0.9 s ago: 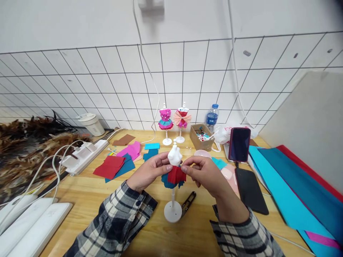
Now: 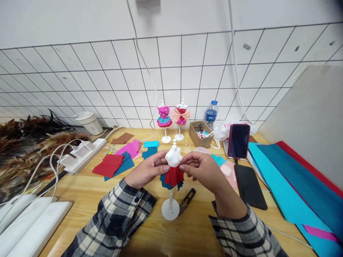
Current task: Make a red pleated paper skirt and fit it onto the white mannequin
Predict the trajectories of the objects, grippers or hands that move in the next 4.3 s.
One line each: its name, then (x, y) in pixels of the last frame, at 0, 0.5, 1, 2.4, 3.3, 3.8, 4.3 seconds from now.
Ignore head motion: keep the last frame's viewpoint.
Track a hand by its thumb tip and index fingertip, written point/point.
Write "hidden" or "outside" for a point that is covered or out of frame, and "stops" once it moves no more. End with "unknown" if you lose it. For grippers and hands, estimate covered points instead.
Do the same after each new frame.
white mannequin with red and teal pleated skirt: (173, 176) (173, 180) (175, 173) (178, 176) (178, 175) (178, 180) (176, 185)
left hand: (171, 168)/(179, 152) (171, 170)/(179, 155) (173, 165)/(172, 159) (172, 164)/(171, 163) (175, 166)/(174, 163) (176, 167)/(172, 164) (171, 176)/(174, 165)
right hand: (178, 168)/(180, 166) (177, 169)/(182, 161) (178, 168)/(176, 161) (180, 168)/(178, 163) (181, 169)/(178, 162) (181, 171)/(177, 164) (181, 175)/(176, 169)

